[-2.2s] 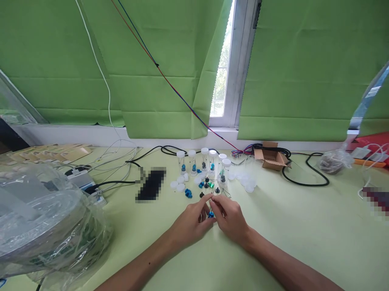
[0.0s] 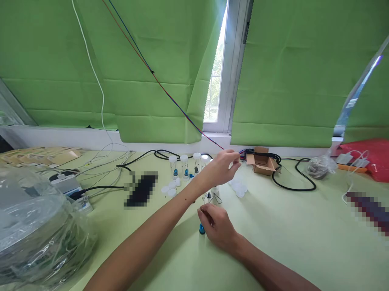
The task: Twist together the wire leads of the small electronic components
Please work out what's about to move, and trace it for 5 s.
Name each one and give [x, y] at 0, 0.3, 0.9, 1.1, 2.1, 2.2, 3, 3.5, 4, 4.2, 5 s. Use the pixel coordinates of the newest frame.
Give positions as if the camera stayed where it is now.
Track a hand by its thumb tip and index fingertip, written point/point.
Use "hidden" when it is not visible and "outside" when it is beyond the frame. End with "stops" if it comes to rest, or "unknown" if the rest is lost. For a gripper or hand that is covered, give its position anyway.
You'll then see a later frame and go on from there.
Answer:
blue component with wire leads: [202, 228] [202, 228] [202, 222] [204, 218] [208, 218] [208, 218] [214, 198] [204, 206] [200, 206] [198, 208] [196, 210]
clear plastic vial: [233, 164] [209, 173] [187, 204] [190, 201] [193, 199] [193, 199] [195, 205] [194, 211] [195, 209] stops
black component with wire lead: [202, 232] [202, 232] [202, 226] [203, 222] [207, 223] [208, 223] [207, 211] stops
left hand: [238, 163]/[238, 170] [215, 171]/[217, 172] [194, 207]/[190, 192] [195, 205]/[193, 192] [197, 205]/[195, 194] [197, 205]/[195, 194] [197, 211]/[200, 198] [199, 215]/[203, 200] stops
right hand: [201, 212]/[202, 220] [202, 212]/[200, 217] [205, 206]/[202, 208] [206, 204]/[204, 208] [208, 198]/[209, 208] [209, 197]/[212, 209] [228, 186]/[229, 199] [217, 190]/[221, 202] [214, 193]/[217, 201] [212, 194]/[215, 202] [209, 197]/[212, 206]

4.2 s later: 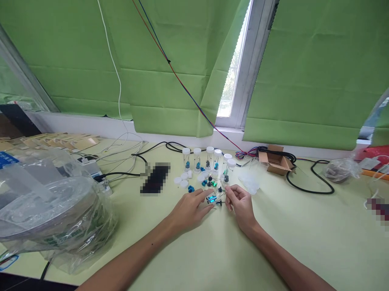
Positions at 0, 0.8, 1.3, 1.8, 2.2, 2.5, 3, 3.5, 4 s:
blue component with wire leads: [211, 199] [209, 201] [208, 200] [206, 199] [204, 200] [203, 201] [201, 203] [202, 207] [201, 208]
right hand: [226, 187]/[228, 195] [223, 190]/[225, 199] [224, 189]/[225, 195] [225, 188]/[227, 196] [223, 189]/[227, 198] [222, 190]/[226, 199] [220, 192]/[221, 198] [217, 199]/[218, 208] [217, 202]/[219, 208]

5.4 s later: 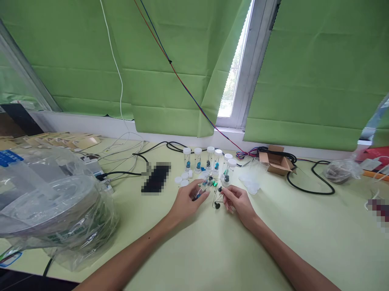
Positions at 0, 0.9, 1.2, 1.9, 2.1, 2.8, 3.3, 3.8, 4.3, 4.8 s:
blue component with wire leads: [198, 195] [201, 201] [200, 203] [200, 202] [200, 202] hidden hidden [213, 205] stops
clear plastic vial: [203, 188] [208, 199] [207, 201] [207, 204] [207, 199] [208, 199] [212, 201] stops
left hand: [208, 193]/[207, 183] [210, 205]/[216, 192] [210, 206]/[215, 195] [209, 207]/[216, 197] [211, 203]/[215, 192] [212, 198]/[211, 192] [214, 202]/[219, 193] [187, 182]/[189, 179] [186, 185]/[188, 183] [186, 186]/[188, 183]
right hand: [223, 188]/[222, 197] [219, 194]/[221, 206] [218, 196]/[222, 207] [217, 198]/[223, 208] [220, 193]/[221, 204] [209, 210]/[210, 203] [211, 208]/[208, 200] [211, 209]/[210, 201] [210, 210]/[210, 204] [210, 211]/[209, 201]

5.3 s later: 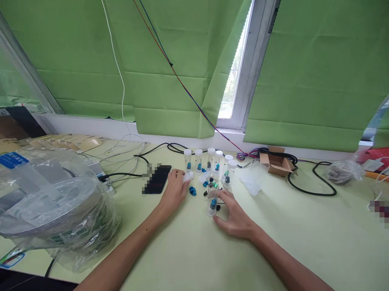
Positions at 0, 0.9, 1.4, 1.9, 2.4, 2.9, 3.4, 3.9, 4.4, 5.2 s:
blue component with wire leads: [213, 203] [213, 203] [213, 203] [214, 203] [209, 199] [206, 196] [203, 194] stops
clear plastic vial: [213, 204] [212, 204] [212, 204] [213, 201] [208, 199] [204, 197] [201, 195] stops
left hand: [188, 180]/[188, 177] [201, 187]/[207, 186] [199, 186]/[206, 190] [218, 209]/[216, 197] [215, 202]/[210, 200] [211, 198]/[207, 196] [207, 196]/[205, 192] [205, 197]/[205, 191] [205, 195]/[204, 191] [201, 196]/[204, 190]
right hand: [218, 216]/[211, 197] [224, 200]/[222, 204] [226, 200]/[222, 204] [227, 199]/[223, 205] [226, 193]/[224, 200] [223, 194]/[218, 197] [225, 192]/[222, 188] [230, 192]/[227, 187] [225, 198]/[223, 195] [226, 198]/[219, 193]

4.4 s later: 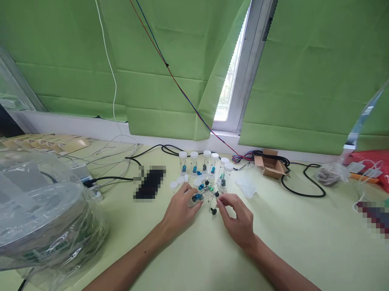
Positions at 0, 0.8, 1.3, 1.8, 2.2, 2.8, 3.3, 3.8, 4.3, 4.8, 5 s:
blue component with wire leads: [198, 197] [198, 197] [199, 199] [200, 201] [201, 202] [202, 197] [210, 207] [215, 201] [211, 207] stops
clear plastic vial: [196, 199] [199, 198] [200, 199] [201, 202] [200, 204] [202, 202] [210, 210] [218, 206] [215, 212] stops
white vial cap: hidden hidden hidden hidden hidden [189, 200] [197, 207] [187, 195] stops
left hand: [201, 200]/[199, 195] [197, 200]/[200, 195] [199, 202]/[202, 197] [203, 206]/[204, 201] [206, 206]/[205, 202] [208, 200]/[202, 199] [214, 211]/[211, 207] [190, 181]/[198, 188] [192, 182]/[199, 189] [196, 187]/[201, 192] [197, 189]/[202, 192]
right hand: [222, 203]/[219, 200] [223, 203]/[216, 198] [222, 204]/[215, 200] [223, 205]/[215, 201] [224, 204]/[218, 201] [213, 213]/[216, 192] [209, 218]/[208, 194] [213, 208]/[211, 189] [209, 213]/[204, 195] [207, 217]/[202, 199] [208, 217]/[203, 200]

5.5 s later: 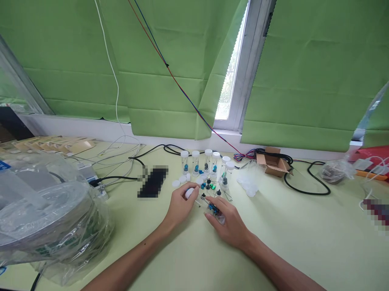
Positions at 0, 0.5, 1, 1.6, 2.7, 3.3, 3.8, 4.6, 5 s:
white vial cap: [189, 192] [192, 195] [190, 195] [189, 195] [191, 196] stops
left hand: [199, 188]/[201, 190] [202, 191]/[201, 198] [199, 190]/[199, 199] [196, 189]/[197, 199] [204, 192]/[200, 200] [200, 192]/[197, 202] [200, 194]/[197, 204] [206, 198]/[200, 201] [206, 196]/[200, 203]

